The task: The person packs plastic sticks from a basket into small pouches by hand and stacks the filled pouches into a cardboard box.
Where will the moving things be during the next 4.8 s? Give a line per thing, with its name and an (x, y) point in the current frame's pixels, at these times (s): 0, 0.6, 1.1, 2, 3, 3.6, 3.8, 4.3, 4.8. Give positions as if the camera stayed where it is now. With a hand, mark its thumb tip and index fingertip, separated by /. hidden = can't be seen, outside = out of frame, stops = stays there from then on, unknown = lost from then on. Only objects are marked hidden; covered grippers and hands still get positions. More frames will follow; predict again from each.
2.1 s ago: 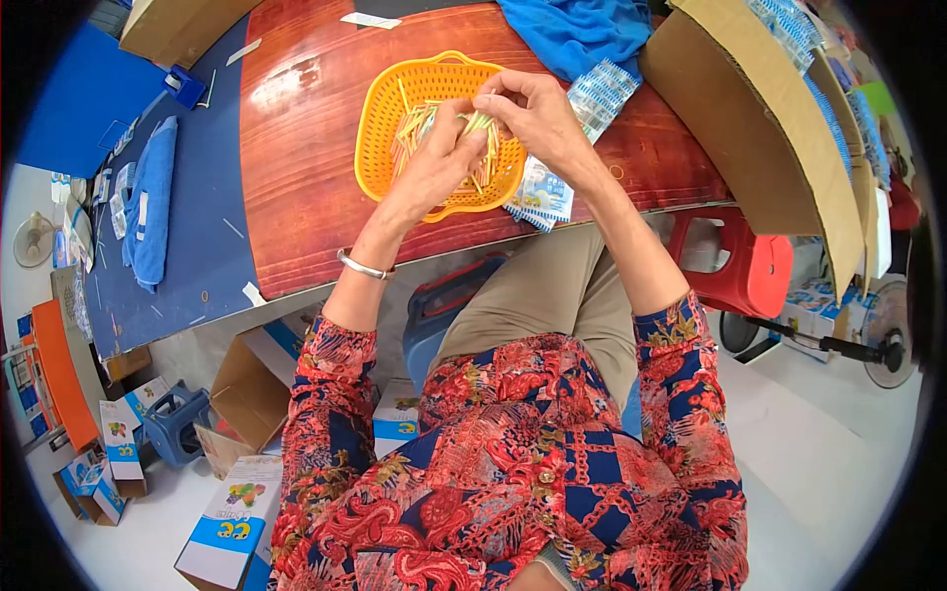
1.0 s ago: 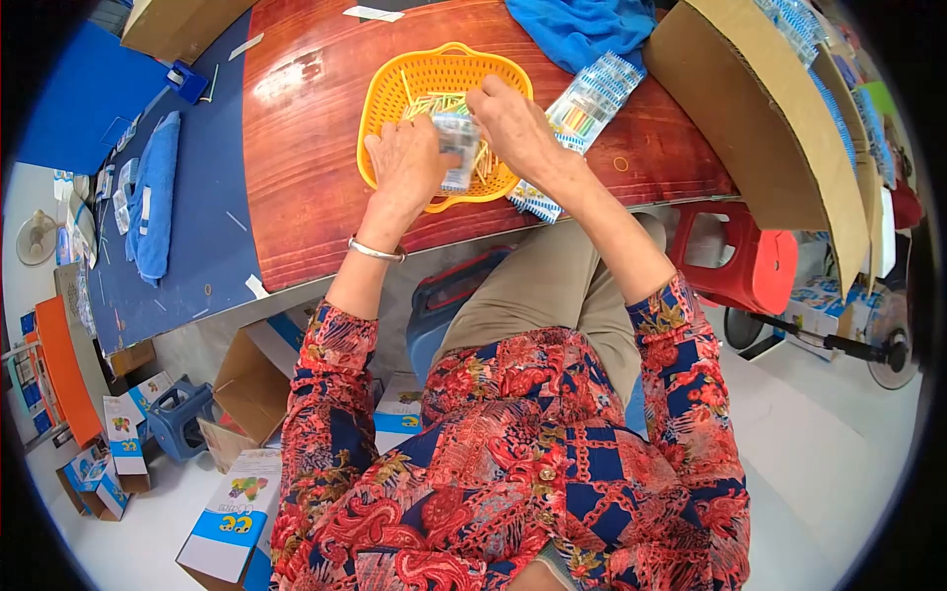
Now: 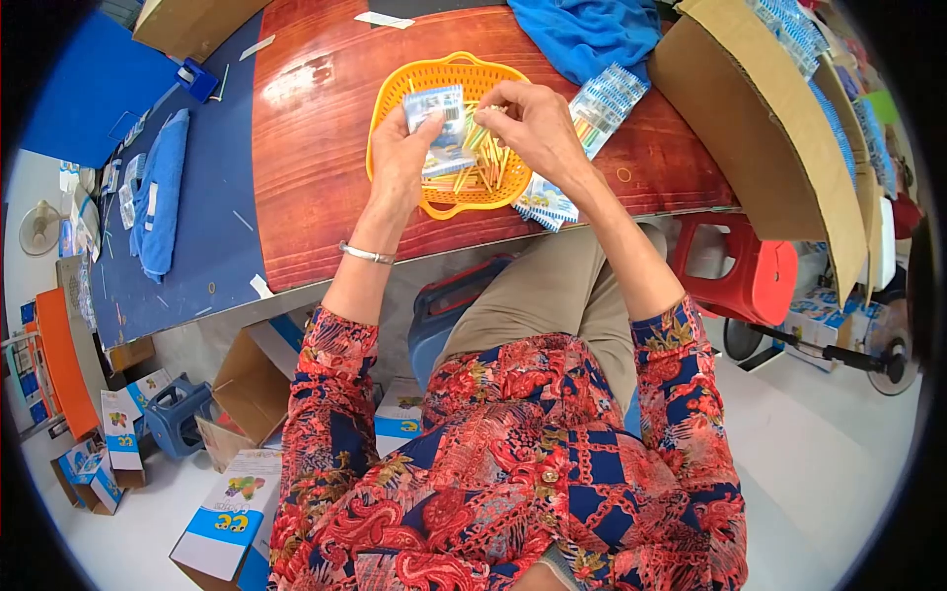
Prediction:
blue and white plastic pouch: (441, 130) (458, 128) (478, 143) (484, 133) (587, 123) hidden hidden hidden hidden
stack of filled pouches: (604, 108) (604, 108) (604, 108) (604, 108) (604, 108) (664, 114) (668, 116) (703, 109) (683, 111)
bunch of colored plastic sticks: (485, 117) (525, 88) (508, 100) hidden hidden hidden hidden hidden hidden
left hand: (442, 114)/(441, 103) (451, 113)/(463, 126) (461, 120)/(473, 138) (457, 100)/(478, 109) (571, 133)/(568, 91) (595, 126)/(599, 86) (604, 131)/(591, 79) (618, 113)/(628, 85) (615, 142)/(623, 91)
right hand: (481, 112)/(488, 111) (537, 79)/(538, 78) (524, 86)/(521, 84) (495, 114)/(495, 93) (609, 110)/(612, 103) (606, 101)/(639, 94) (605, 110)/(618, 87) (629, 123)/(649, 94) (607, 133)/(648, 90)

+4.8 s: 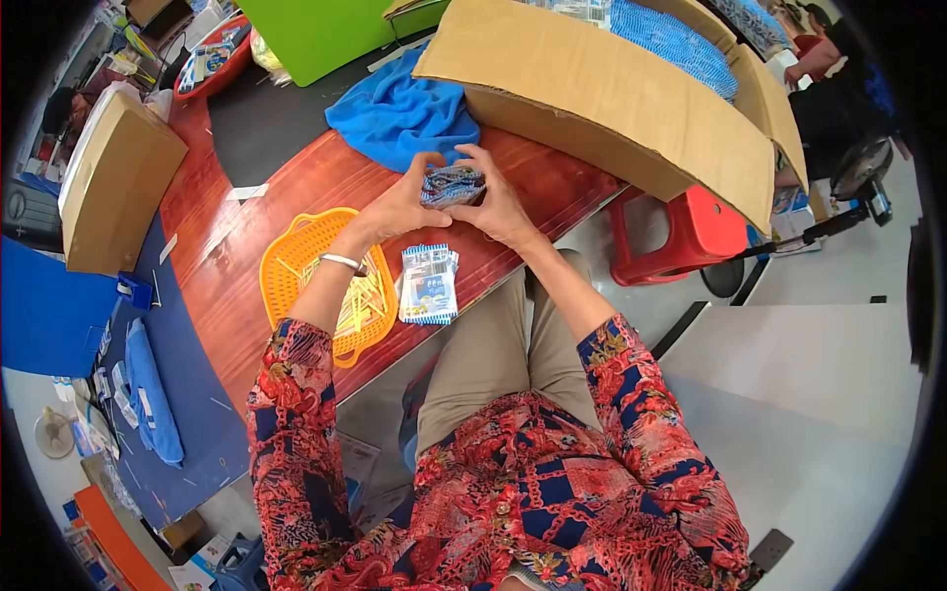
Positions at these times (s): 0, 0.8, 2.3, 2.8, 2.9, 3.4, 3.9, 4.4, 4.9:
stack of filled pouches: (451, 186) (579, 214) outside outside outside hidden hidden hidden hidden
blue and white plastic pouch: (428, 284) (428, 284) (428, 284) (428, 284) (428, 284) (428, 284) (428, 284) (440, 265) (379, 322)
left hand: (454, 219)/(444, 162) (429, 206)/(433, 165) (360, 148)/(365, 144) (323, 197)/(329, 193) (321, 209)/(328, 207) (262, 299)/(264, 289) (339, 309)/(342, 299) (360, 312)/(370, 299) (363, 310)/(362, 298)
right hand: (446, 213)/(463, 149) (537, 257)/(545, 186) outside outside outside outside (429, 294)/(425, 269) (444, 277)/(443, 269) (372, 305)/(373, 293)

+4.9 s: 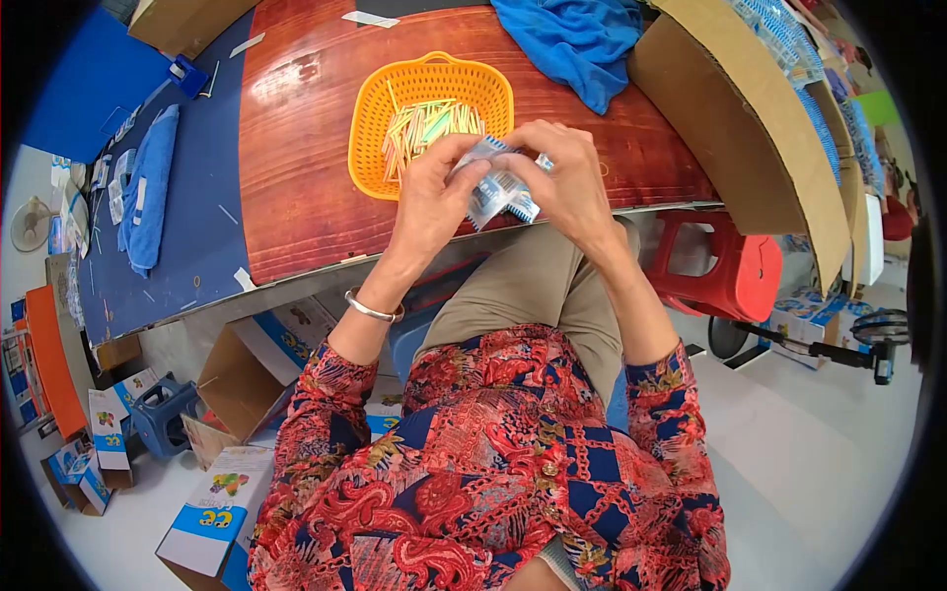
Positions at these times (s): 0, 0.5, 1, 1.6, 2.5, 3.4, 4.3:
blue and white plastic pouch: (490, 183) (372, 173) (374, 169) (385, 158) (424, 155) (416, 136) (405, 132)
bunch of colored plastic sticks: hidden hidden hidden (430, 97) (456, 80) (413, 142) hidden
left hand: (483, 162)/(487, 150) (348, 153)/(363, 162) (348, 153)/(360, 150) (362, 144)/(365, 145) (404, 136)/(410, 135) (392, 121)/(406, 110) (384, 124)/(392, 115)
right hand: (503, 159)/(508, 149) (448, 123)/(443, 117) (431, 130)/(432, 126) (439, 108)/(443, 102) (438, 95)/(447, 90) (423, 105)/(418, 69) (457, 142)/(459, 142)

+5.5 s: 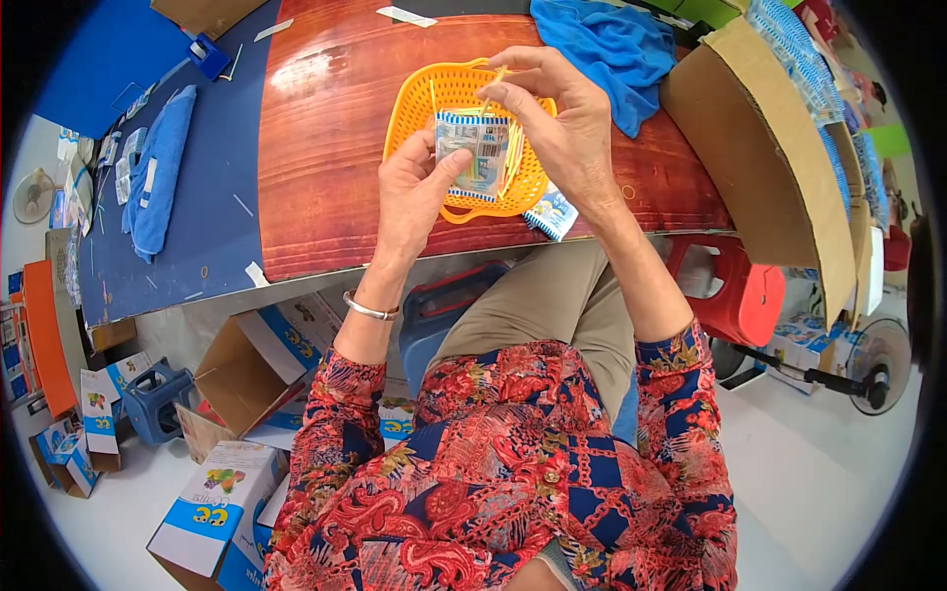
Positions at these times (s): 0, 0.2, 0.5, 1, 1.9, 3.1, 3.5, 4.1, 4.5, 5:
blue and white plastic pouch: (472, 155) (473, 155) (476, 160) (472, 156) (479, 143) (616, 99) stops
blue and white plastic pouch: (552, 213) (552, 213) (552, 213) (552, 213) (552, 213) (552, 213) (552, 213) (573, 198) (543, 185) (455, 153)
left hand: (467, 152)/(466, 134) (467, 153)/(466, 133) (468, 155)/(470, 141) (465, 153)/(465, 136) (451, 135)/(469, 128) (556, 233)/(561, 227) (552, 229)/(556, 224) (537, 202)/(541, 189) (546, 183)/(549, 170) (450, 134)/(456, 139)
right hand: (499, 90)/(496, 66) (496, 89)/(493, 66) (502, 86)/(498, 68) (503, 101)/(502, 93) (488, 135)/(480, 116) (571, 203)/(580, 183) (560, 206)/(571, 187) (581, 198)/(587, 193) (547, 194)/(553, 176) (476, 122)/(482, 133)

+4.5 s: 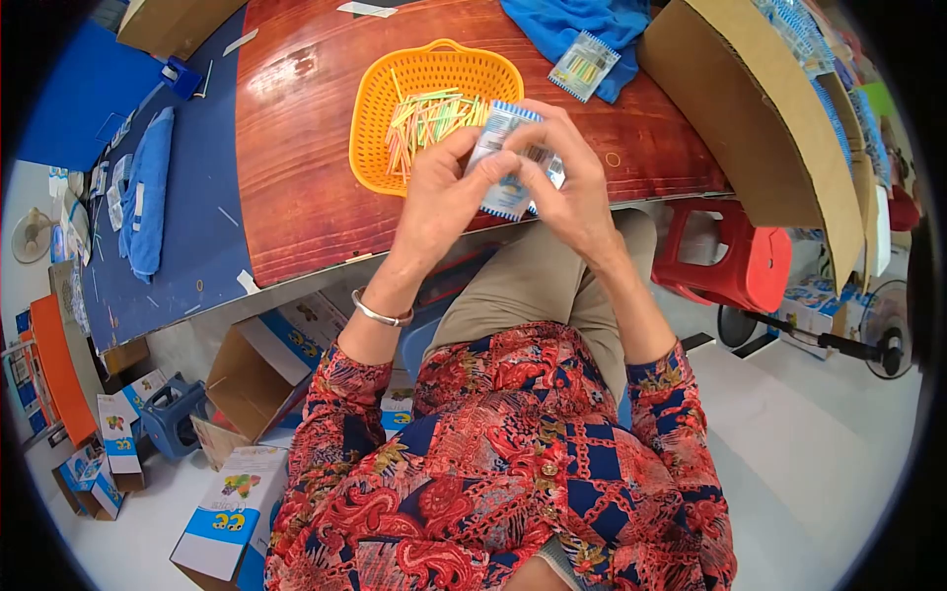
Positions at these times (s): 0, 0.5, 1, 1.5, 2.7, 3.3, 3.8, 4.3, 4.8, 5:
blue and white plastic pouch: (505, 160) (412, 139) (399, 144) (388, 140) (432, 145) (431, 143) (443, 146) (435, 111) stops
bunch of colored plastic sticks: hidden hidden hidden (437, 103) (481, 52) (490, 52) (470, 65) (436, 116) hidden hidden
left hand: (508, 157)/(513, 143) (405, 120)/(414, 124) (385, 128)/(384, 131) (373, 124)/(382, 125) (412, 131)/(416, 116) (414, 130)/(423, 121) (427, 127)/(439, 113) (411, 100)/(420, 82) (403, 102)/(411, 89) (406, 105)/(412, 93)
right hand: (511, 169)/(515, 149) (426, 104)/(437, 114) (458, 132)/(462, 127) (460, 115)/(461, 109) (465, 62)/(466, 58) (474, 58)/(472, 58) (452, 87)/(448, 82) (430, 100)/(424, 46) (460, 93)/(463, 86) (460, 90)/(460, 88)

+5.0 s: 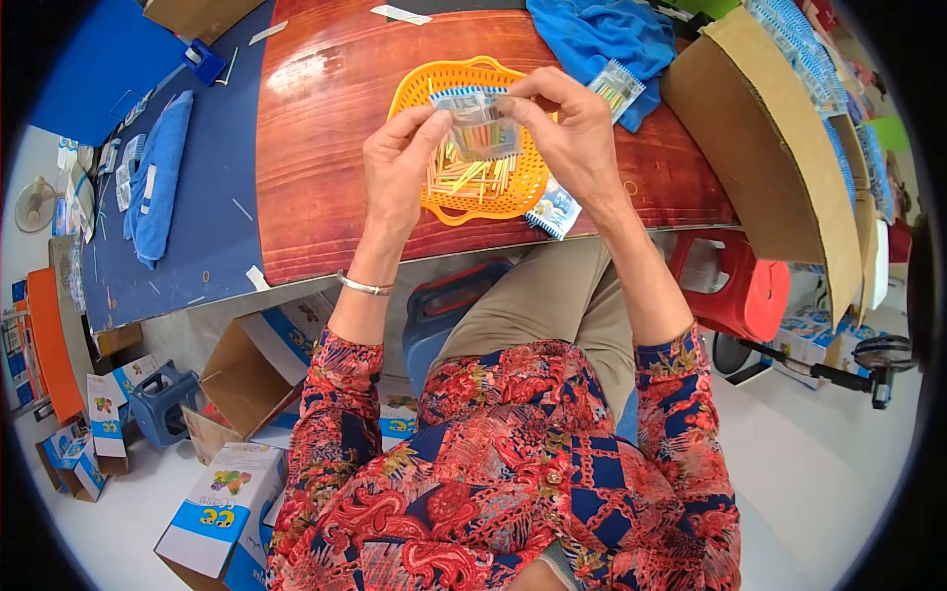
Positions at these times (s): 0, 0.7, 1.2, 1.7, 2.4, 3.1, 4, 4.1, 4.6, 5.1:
blue and white plastic pouch: (478, 123) (502, 126) (612, 89) (612, 97) stops
blue and white plastic pouch: (555, 208) (555, 208) (555, 208) (555, 208) (555, 208) (596, 180) (404, 187) (398, 183) stops
left hand: (446, 119)/(452, 108) (477, 128)/(482, 118) (460, 121)/(465, 112) (465, 141)/(470, 133) (499, 162)/(502, 157) (514, 170)/(522, 154) (384, 163)/(394, 170) (374, 159)/(385, 165) stops
right hand: (504, 112)/(504, 109) (498, 119)/(503, 121) (622, 76)/(619, 82) (628, 98)/(644, 88) (560, 202)/(573, 178) (591, 196)/(598, 171) (492, 140)/(478, 130) (480, 146)/(460, 138) (462, 147)/(462, 142) (455, 125)/(457, 117)

